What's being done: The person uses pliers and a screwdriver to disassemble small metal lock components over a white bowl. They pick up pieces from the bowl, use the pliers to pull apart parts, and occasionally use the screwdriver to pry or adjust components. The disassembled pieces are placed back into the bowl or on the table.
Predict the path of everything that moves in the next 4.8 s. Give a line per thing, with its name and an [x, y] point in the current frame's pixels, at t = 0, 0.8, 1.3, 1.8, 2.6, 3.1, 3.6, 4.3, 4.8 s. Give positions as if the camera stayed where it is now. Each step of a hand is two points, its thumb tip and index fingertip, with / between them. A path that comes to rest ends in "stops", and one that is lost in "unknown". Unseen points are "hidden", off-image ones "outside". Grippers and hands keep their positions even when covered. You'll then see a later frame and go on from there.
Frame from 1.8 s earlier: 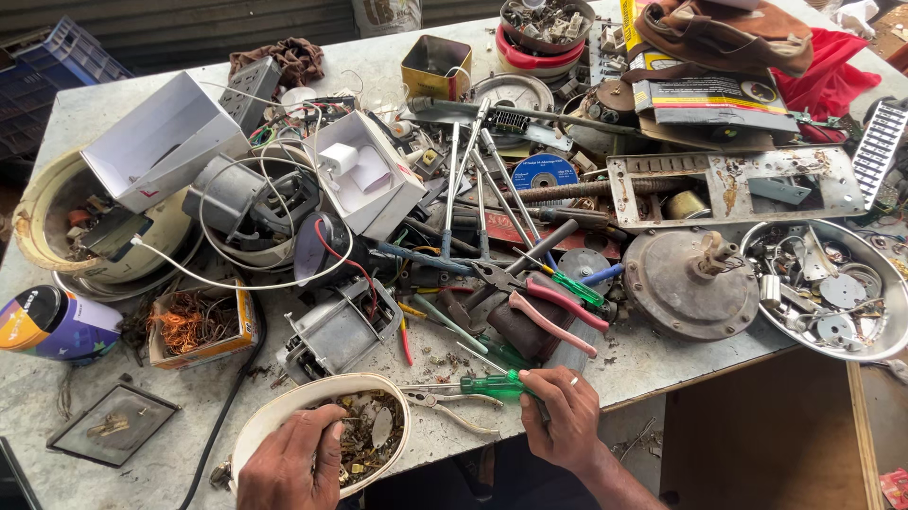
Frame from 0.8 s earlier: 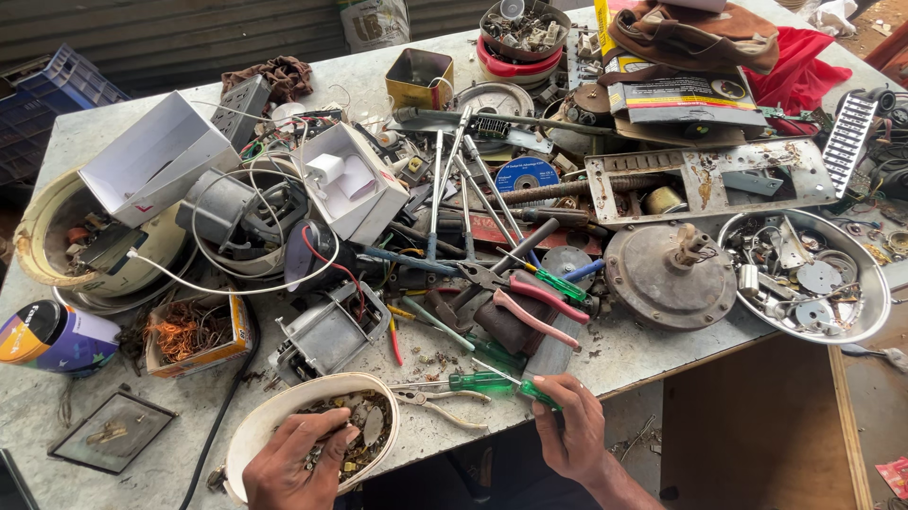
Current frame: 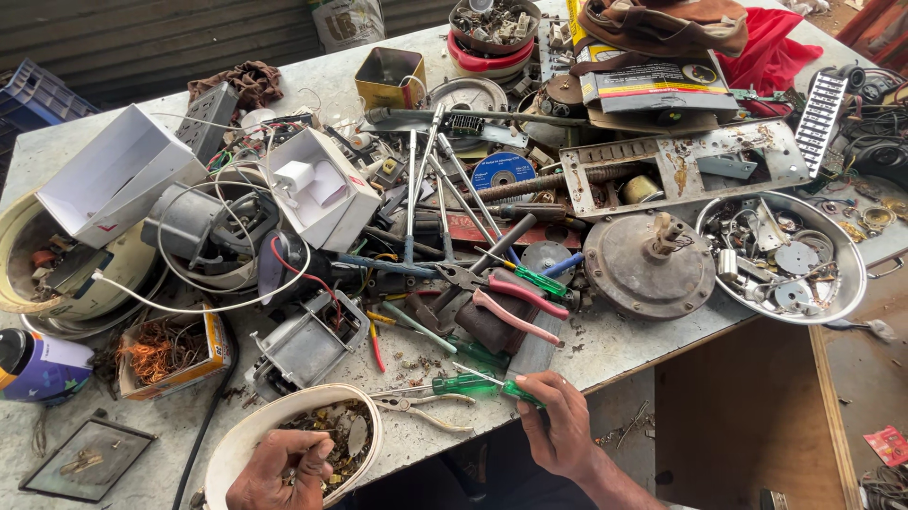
small green-handled screwdriver: [508, 387] [527, 362] [478, 360] [492, 357] [482, 368] stops
gray needle-nose pliers: [416, 407] [416, 407] [416, 407] [416, 407] [440, 400] [477, 412] [469, 455] [493, 438] [495, 441]
small brass and metal piece: hidden [336, 433] [334, 435] [333, 434] hidden hidden hidden [463, 422] [462, 429]
left hand: [326, 440]/[317, 440] [330, 437]/[322, 430] [333, 445]/[324, 430] [331, 439]/[320, 432] [377, 396]/[371, 389] unknown
right hand: [520, 399]/[522, 382] [536, 374]/[540, 357] [483, 376]/[483, 359] [479, 378]/[476, 364] [466, 401]/[472, 393] [486, 430]/[483, 433] [482, 481]/[489, 482] [501, 459]/[492, 446] [503, 455]/[510, 441]

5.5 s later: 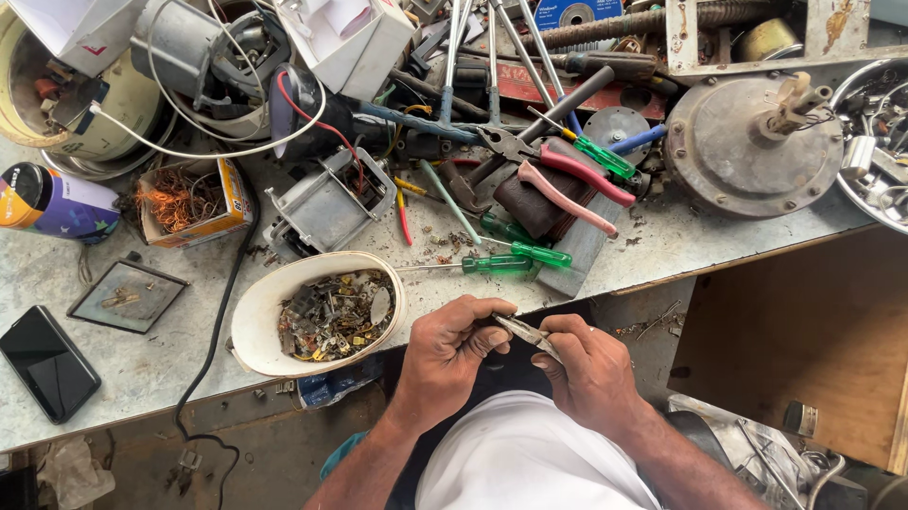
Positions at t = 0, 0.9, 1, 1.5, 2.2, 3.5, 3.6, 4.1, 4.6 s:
gray needle-nose pliers: [532, 336] [510, 345] [499, 342] [471, 336] [462, 307] [481, 315] [484, 318] [494, 310] [481, 305]
pink-handled combination pliers: [545, 166] [545, 166] [545, 166] [545, 166] [603, 167] [557, 345] [568, 345] [561, 359] hidden
small brass and metal piece: [498, 317] hidden hidden hidden hidden [504, 286] [510, 291] [512, 288] [496, 287]
left hand: [505, 332]/[513, 311] [542, 377]/[527, 327] [531, 367]/[519, 324] [466, 353]/[500, 342] [495, 315]/[490, 330] [499, 319]/[469, 331] [501, 325]/[468, 335] [495, 314]/[477, 316] [485, 300]/[475, 315]
right hand: [527, 357]/[550, 344] [500, 360]/[535, 343] [496, 362]/[527, 342] [541, 317]/[565, 265] [607, 219]/[619, 181] [543, 378]/[535, 357] [558, 382]/[534, 345] [550, 403]/[523, 357] unknown

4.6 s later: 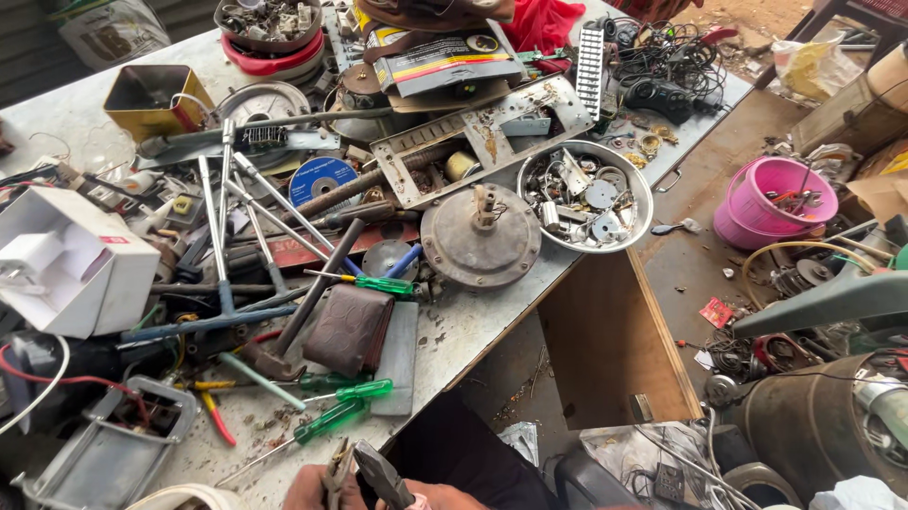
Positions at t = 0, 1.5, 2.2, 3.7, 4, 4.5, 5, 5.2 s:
gray needle-nose pliers: [338, 473] [306, 477] [271, 507] [282, 484] [295, 459] [308, 445] outside outside
pink-handled combination pliers: hidden [413, 469] [417, 454] [355, 311] stops
small brass and metal piece: [348, 445] [290, 447] hidden hidden [297, 417] [294, 506] outside outside
left hand: [342, 465]/[336, 487] [355, 454]/[345, 444] [312, 474]/[308, 468] [319, 463]/[321, 458] [315, 450]/[305, 451] [315, 457]/[299, 446] [319, 508]/[298, 485] outside

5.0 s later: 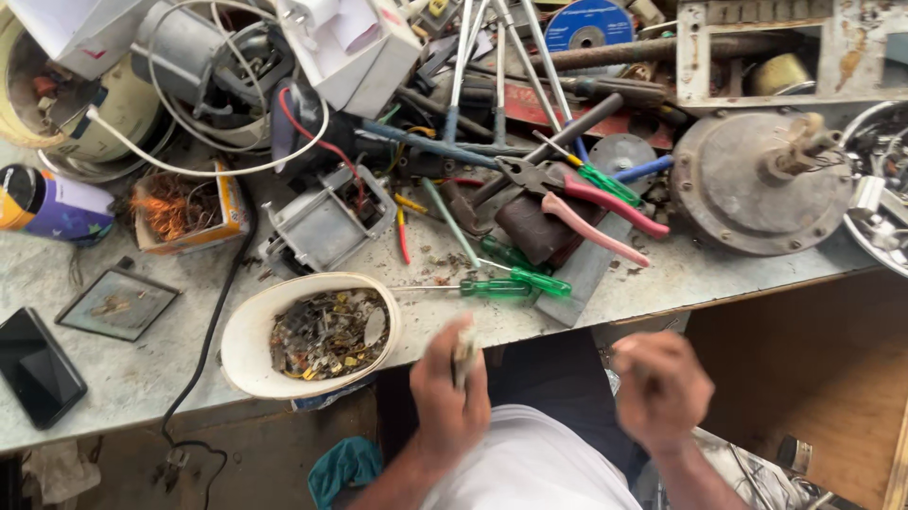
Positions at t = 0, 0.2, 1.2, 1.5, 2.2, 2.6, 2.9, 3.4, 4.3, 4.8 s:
gray needle-nose pliers: [464, 354] [418, 451] [190, 436] [185, 441] [197, 427] [194, 425] [185, 428] [176, 439] [191, 419] [205, 409]
small brass and metal piece: [419, 412] [406, 446] [165, 405] [133, 427] hidden hidden hidden hidden hidden hidden
left hand: [473, 349]/[465, 321] [441, 429]/[444, 412] [210, 433]/[218, 424] [213, 444]/[220, 432] [219, 441]/[219, 401] [210, 442]/[215, 403] [203, 443]/[201, 406] [187, 438]/[188, 410] [215, 419]/[229, 396] [224, 409]/[243, 389]
right hand: [614, 349]/[623, 348] [504, 407]/[494, 402] [162, 387]/[165, 389] [129, 446]/[115, 442] [110, 321]/[125, 320] [104, 292]/[121, 286] [189, 311]/[205, 311] [176, 398]/[178, 385] [344, 327]/[347, 324] [353, 328]/[348, 326]

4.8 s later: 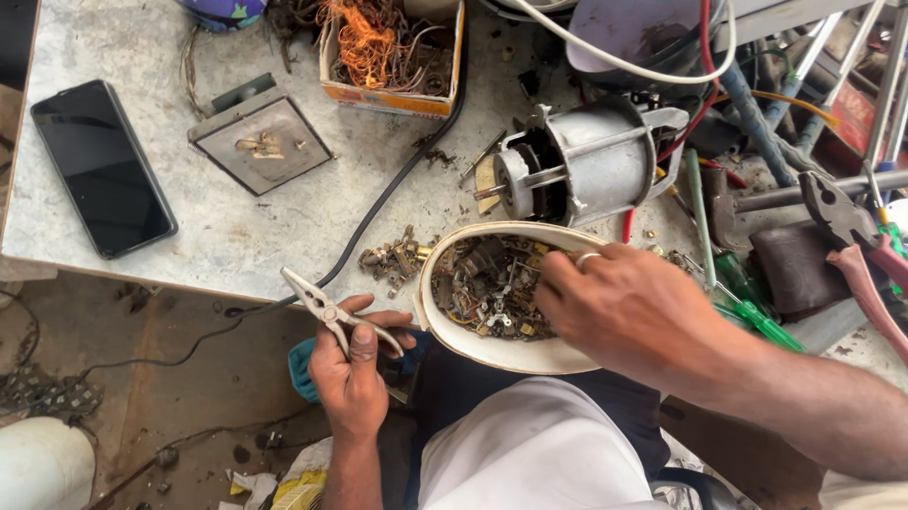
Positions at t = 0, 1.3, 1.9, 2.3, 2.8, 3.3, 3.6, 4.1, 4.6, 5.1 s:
gray needle-nose pliers: [328, 312] [327, 317] [333, 322] [394, 389] [416, 426] [417, 441] [427, 433] [427, 400] [401, 351] [434, 358]
small brass contact strip: hidden hidden hidden hidden [475, 464] [485, 469] [491, 462] [495, 433] [468, 415] [509, 428]
left hand: [362, 325]/[367, 299] [362, 329]/[369, 305] [363, 338]/[368, 307] [421, 427]/[440, 374] [468, 464]/[470, 434] [472, 479]/[475, 448] [477, 471]/[479, 442] [472, 417]/[471, 398] [443, 375]/[443, 364] [468, 395]/[468, 379]
right hand: [577, 297]/[564, 289] [546, 296]/[533, 282] [547, 320]/[542, 306] [551, 399]/[552, 391] [497, 495]/[499, 483] [493, 490]/[500, 460] [500, 483]/[501, 464] [530, 470]/[511, 475] outside/[542, 472] outside

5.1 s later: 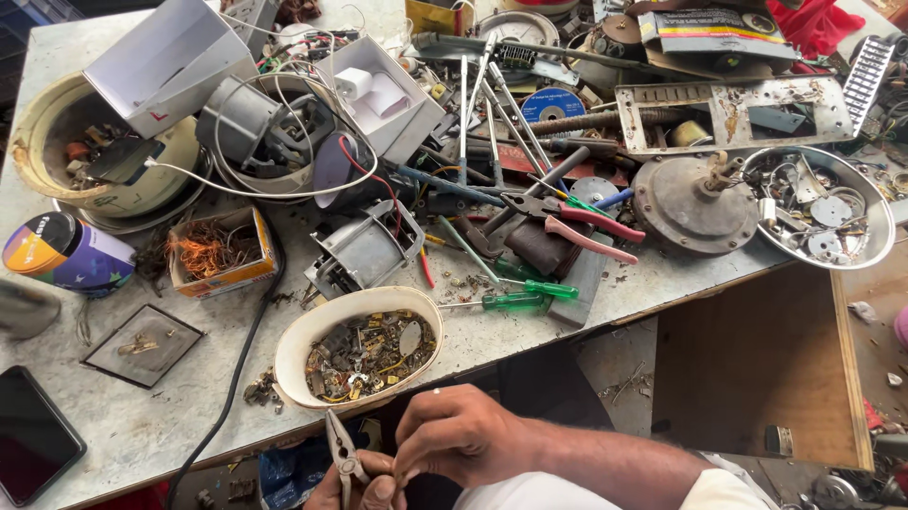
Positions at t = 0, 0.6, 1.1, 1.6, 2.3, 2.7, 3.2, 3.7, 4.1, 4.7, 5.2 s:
gray needle-nose pliers: [346, 460] [387, 446] [382, 448] [377, 452] [357, 450] [366, 445] [361, 451] [337, 471] [342, 479] [345, 485] [349, 485]
pink-handled combination pliers: [567, 222] [567, 222] [567, 222] [567, 222] [567, 222] [550, 210] [537, 202] [487, 433] [428, 481] [424, 497] [431, 491]
small brass contact strip: [369, 453] [376, 415] [374, 404] [368, 403] [349, 413] [361, 408] [355, 414] [334, 435] [348, 449] [353, 453] [359, 455]
left hand: [387, 475]/[388, 465] [405, 471]/[412, 434] [397, 470]/[404, 439] [391, 470]/[397, 447] [412, 453]/[385, 480] [416, 452]/[389, 479] [416, 450]/[383, 482] [379, 452]/[357, 490] [358, 450]/[343, 482] [352, 458]/[337, 486] [356, 457]/[345, 488]
right hand: [409, 473]/[402, 462] [396, 416]/[393, 408] [385, 415]/[381, 410] [378, 420]/[374, 411] [559, 249]/[571, 231] [549, 231]/[561, 184] [534, 218]/[559, 189] [477, 490]/[461, 462] outside/[396, 508] outside outside

